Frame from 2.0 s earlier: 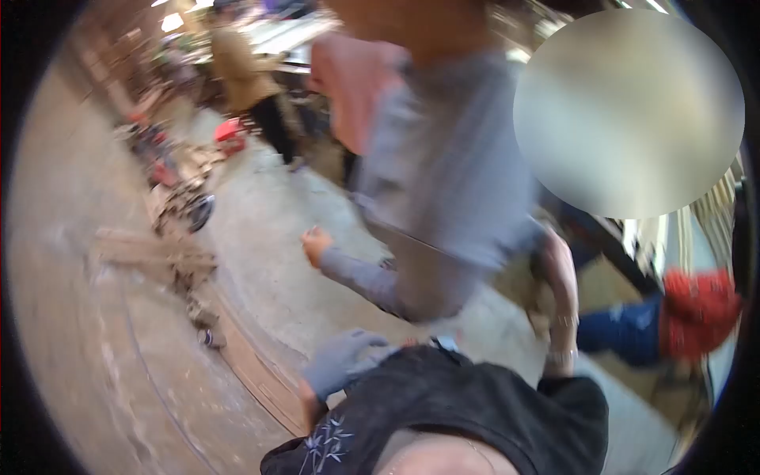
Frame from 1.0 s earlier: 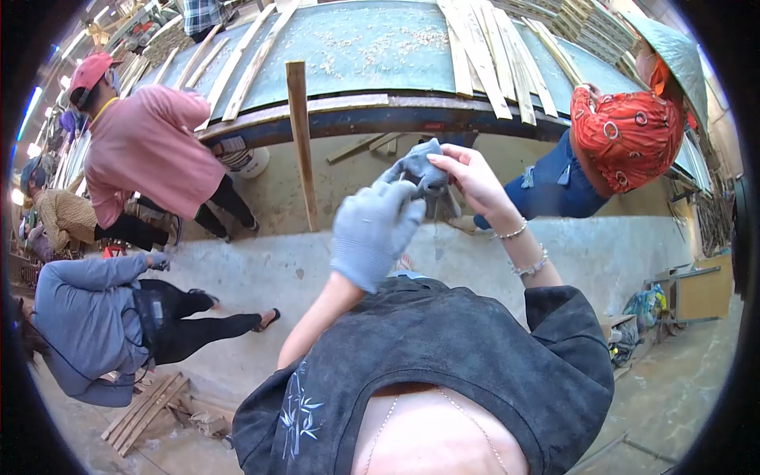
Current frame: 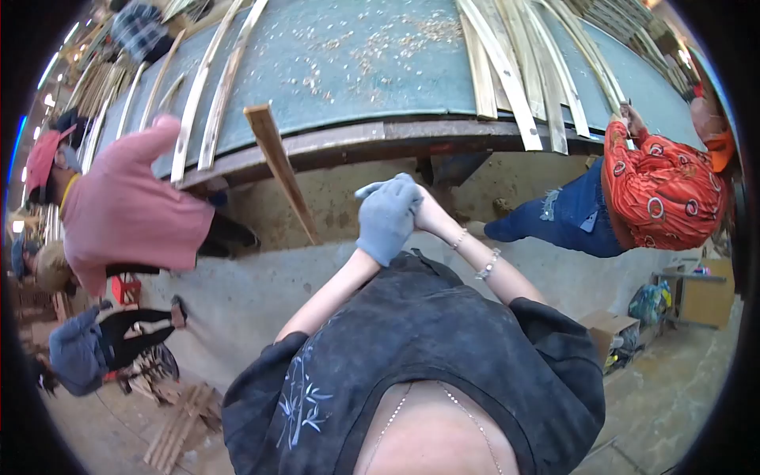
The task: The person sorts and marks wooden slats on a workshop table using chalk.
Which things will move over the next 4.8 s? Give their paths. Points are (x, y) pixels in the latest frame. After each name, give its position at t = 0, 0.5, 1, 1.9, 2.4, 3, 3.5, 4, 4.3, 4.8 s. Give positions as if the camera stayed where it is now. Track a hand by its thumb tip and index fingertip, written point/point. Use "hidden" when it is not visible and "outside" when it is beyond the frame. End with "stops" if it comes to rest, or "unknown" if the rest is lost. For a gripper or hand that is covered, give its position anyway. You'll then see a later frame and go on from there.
left hand: (416, 199)/(417, 197) (364, 144)/(360, 139) (375, 132)/(372, 123) (360, 133)/(357, 123) (332, 137)/(330, 128) (292, 111)/(295, 110) (337, 142)/(335, 112) (377, 158)/(378, 150) (385, 145)/(389, 136) (337, 121)/(340, 117)
right hand: (391, 199)/(385, 192) (385, 122)/(382, 107) (392, 79)/(384, 65) (385, 66)/(367, 50) (367, 97)/(349, 84) (319, 91)/(281, 102) (360, 87)/(322, 81) (387, 120)/(379, 105) (393, 114)/(383, 97) (355, 120)/(350, 95)

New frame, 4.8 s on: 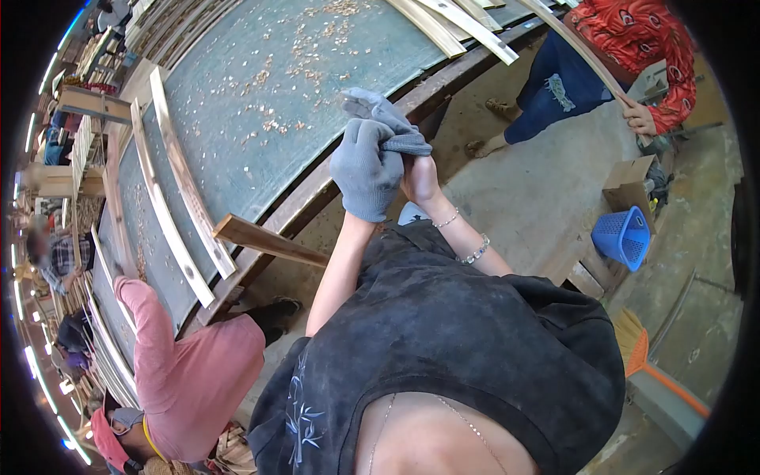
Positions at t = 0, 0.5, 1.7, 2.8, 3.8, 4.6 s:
left hand: (379, 142)/(382, 136) (365, 153)/(365, 145) (379, 168)/(374, 162) (383, 215)/(373, 202) (351, 218)/(359, 218) (393, 217)/(389, 211)
right hand: (401, 130)/(371, 106) (388, 123)/(370, 102) (408, 103)/(357, 95) (384, 101)/(316, 94) (359, 166)/(302, 177) (316, 193)/(255, 191)

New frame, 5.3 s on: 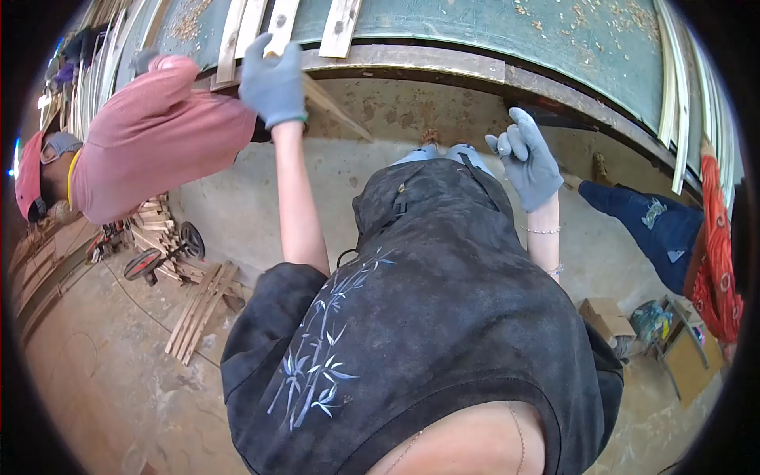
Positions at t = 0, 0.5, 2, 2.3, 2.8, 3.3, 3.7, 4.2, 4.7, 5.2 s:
split brown wooden slat: (321, 100) (309, 202) (315, 286) (269, 297) (211, 278) (168, 266) (162, 240) (152, 226) (147, 229) (141, 233)
left hand: (291, 45)/(271, 40) (253, 246)/(238, 246) (310, 365)/(316, 355) (251, 346)/(254, 327) (201, 330)/(201, 319) (159, 312)/(161, 303) (141, 279)/(143, 271) (124, 259)/(126, 253) (119, 254)/(120, 249) (113, 250)/(114, 246)
right hand: (527, 125)/(512, 111) (547, 103)/(534, 98) (293, 315)/(299, 310) (251, 321)/(260, 316) (183, 294)/(197, 301) (152, 288)/(161, 288) (141, 266)/(147, 264) (133, 249)/(139, 246) (126, 248)/(131, 247) (118, 249)/(121, 248)

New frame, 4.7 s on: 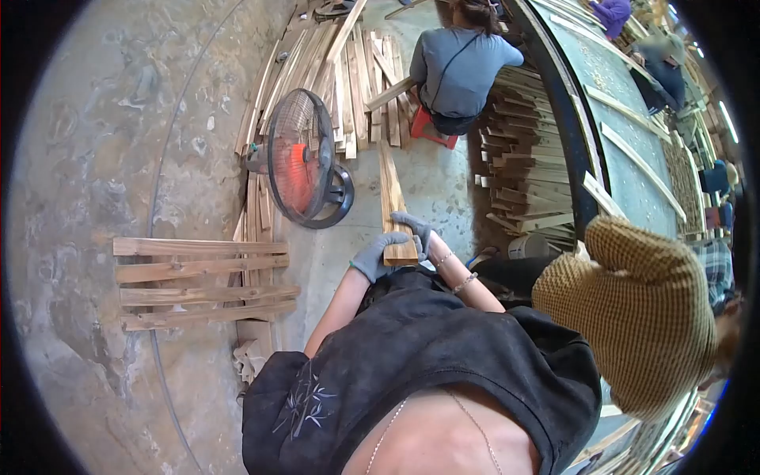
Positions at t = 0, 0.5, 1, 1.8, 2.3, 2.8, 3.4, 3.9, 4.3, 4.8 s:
split brown wooden slat: (393, 199) (369, 137) (341, 71) (354, 72) (354, 72) hidden hidden hidden hidden hidden
left hand: (403, 234)/(415, 238) (386, 116)/(394, 118) (341, 56)/(330, 54) (417, 93)/(410, 90) (429, 184)/(426, 179) (453, 346)/(460, 342) outside outside outside outside
right hand: (395, 216)/(389, 226) (375, 117)/(371, 123) (347, 47)/(342, 51) (407, 76)/(400, 81) (444, 162)/(444, 156) (513, 343)/(510, 318) outside outside outside outside

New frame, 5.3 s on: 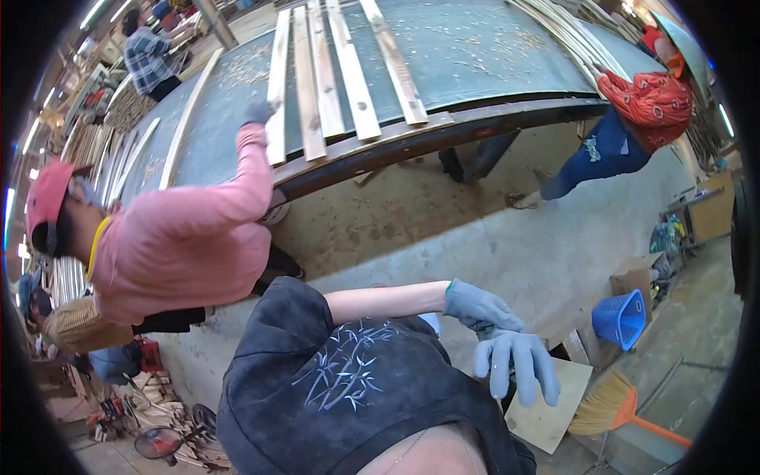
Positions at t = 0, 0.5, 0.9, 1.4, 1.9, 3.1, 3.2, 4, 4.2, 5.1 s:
knotty wooden slat: (391, 56) (391, 56) (391, 56) (391, 56) (391, 56) (391, 56) (391, 56) (391, 56) (391, 56) (394, 35)
left hand: (524, 324)/(515, 342) (588, 208)/(593, 217) (527, 132)/(541, 138) (530, 95)/(526, 79) (571, 97)/(570, 97) outside (561, 2)/outside outside outside (435, 90)/(409, 82)
right hand: (560, 385)/(558, 398) (619, 177)/(630, 174) (593, 105)/(593, 98) (569, 62)/(552, 49) (583, 67)/(563, 60) (521, 105)/(523, 112) (521, 123)/(524, 125) (509, 139)/(508, 137) (506, 138)/(506, 135) (512, 147)/(512, 148)

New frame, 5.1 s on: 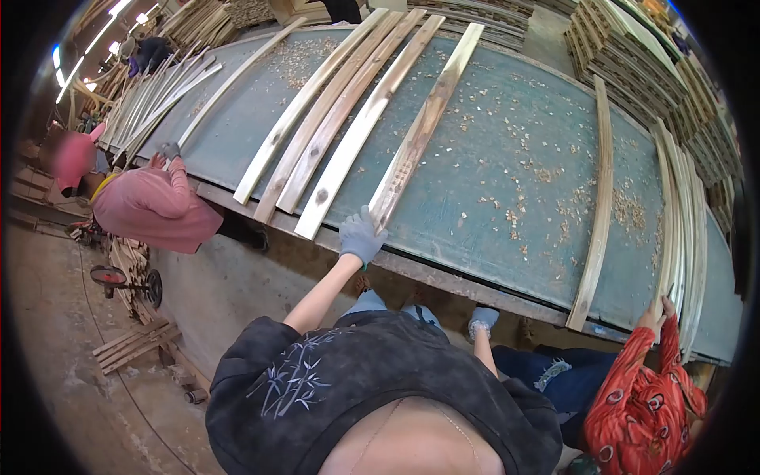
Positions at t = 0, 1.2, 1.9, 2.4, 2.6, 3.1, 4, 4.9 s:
knotty wooden slat: (425, 121) (419, 157) (422, 147) (418, 160) (414, 165) (406, 145) (303, 127) (303, 127)
pale knotty wooden slat: (363, 122) (363, 122) (363, 122) (363, 122) (341, 145) (341, 125) (335, 142) (344, 131)
small white chalk piece: hidden (455, 251) (408, 211) (437, 222) (414, 227) (431, 224) (374, 217) (384, 211)
left hand: (385, 231)/(363, 206) (387, 252)/(403, 260) (390, 261)/(393, 265) (376, 258)/(373, 261) (325, 236)/(310, 219) (312, 240)/(325, 232) (297, 213)/(317, 226) (305, 217)/(322, 228)
right hand: (476, 313)/(479, 313) (456, 248)/(459, 247) (406, 211)/(413, 211) (438, 220)/(438, 226) (419, 224)/(415, 232) (439, 219)/(427, 223) (375, 215)/(380, 223) (384, 208)/(390, 222)

